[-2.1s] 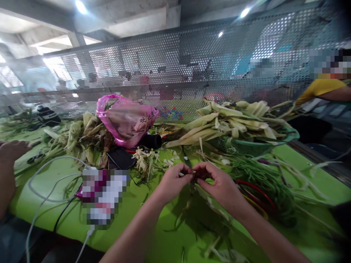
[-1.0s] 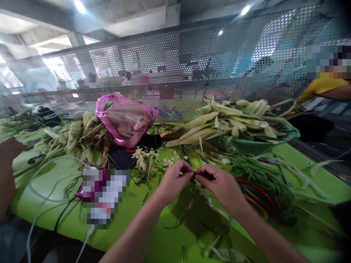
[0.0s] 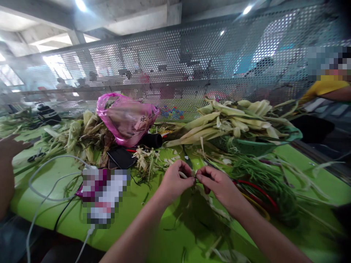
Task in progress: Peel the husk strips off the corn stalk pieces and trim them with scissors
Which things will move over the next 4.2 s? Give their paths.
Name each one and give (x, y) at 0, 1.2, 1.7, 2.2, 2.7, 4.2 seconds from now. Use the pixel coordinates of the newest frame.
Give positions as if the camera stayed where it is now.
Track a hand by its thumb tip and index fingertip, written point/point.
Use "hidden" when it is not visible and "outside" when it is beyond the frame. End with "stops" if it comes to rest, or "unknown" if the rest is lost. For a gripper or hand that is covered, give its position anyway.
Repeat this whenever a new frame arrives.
small corn stalk piece with husk strips: (195, 180) (196, 178) (197, 178) (193, 175) (191, 175) (195, 171)
left hand: (194, 180)/(189, 173) (196, 177)/(196, 178) (198, 176)/(197, 172) (189, 165)/(186, 168) (185, 161)/(182, 165) (197, 173)/(194, 168)
right hand: (196, 174)/(198, 179) (200, 173)/(200, 176) (198, 173)/(199, 178) (202, 170)/(203, 173) (198, 172)/(199, 174) (201, 169)/(207, 169)

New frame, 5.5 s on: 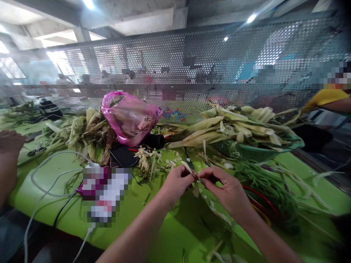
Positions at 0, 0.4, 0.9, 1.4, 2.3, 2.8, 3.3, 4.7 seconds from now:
small corn stalk piece with husk strips: (195, 178) (195, 178) (195, 179) (195, 179) (187, 175) (186, 171) (184, 171) (187, 171)
red and yellow handled scissors: (253, 197) (253, 197) (253, 197) (253, 197) (236, 191) (248, 197) hidden (224, 190)
left hand: (198, 176)/(196, 176) (200, 172)/(196, 175) (200, 178)/(197, 178) (200, 174)/(194, 176) (191, 167)/(187, 170) (187, 164)/(185, 167) (187, 167)/(185, 167) (192, 168)/(190, 170)
right hand: (201, 178)/(199, 176) (199, 178)/(198, 173) (199, 179)/(198, 175) (203, 178)/(199, 178) (251, 209)/(244, 198) (262, 207)/(250, 191) unknown

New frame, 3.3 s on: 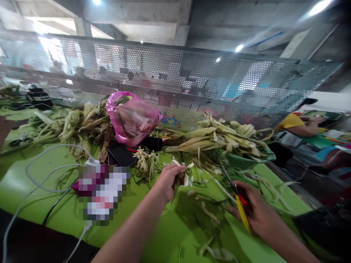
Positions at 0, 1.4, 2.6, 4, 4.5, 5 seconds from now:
small corn stalk piece with husk strips: (184, 173) (187, 173) (189, 173) (195, 171) (185, 167) (185, 170)
red and yellow handled scissors: hidden (216, 192) (230, 187) (209, 172) (223, 183) (213, 189)
left hand: (187, 169)/(184, 170) (193, 170)/(189, 172) (190, 171)/(190, 163) (198, 170)/(195, 172) (186, 163)/(184, 165) (190, 168)/(187, 169)

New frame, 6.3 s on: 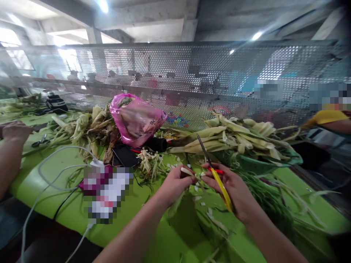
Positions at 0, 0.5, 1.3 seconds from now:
small corn stalk piece with husk strips: (195, 176) (195, 176) (199, 184)
red and yellow handled scissors: (214, 172) (212, 175) (223, 174)
right hand: (202, 178)/(204, 167) (200, 178)/(203, 169) (208, 179)/(212, 169)

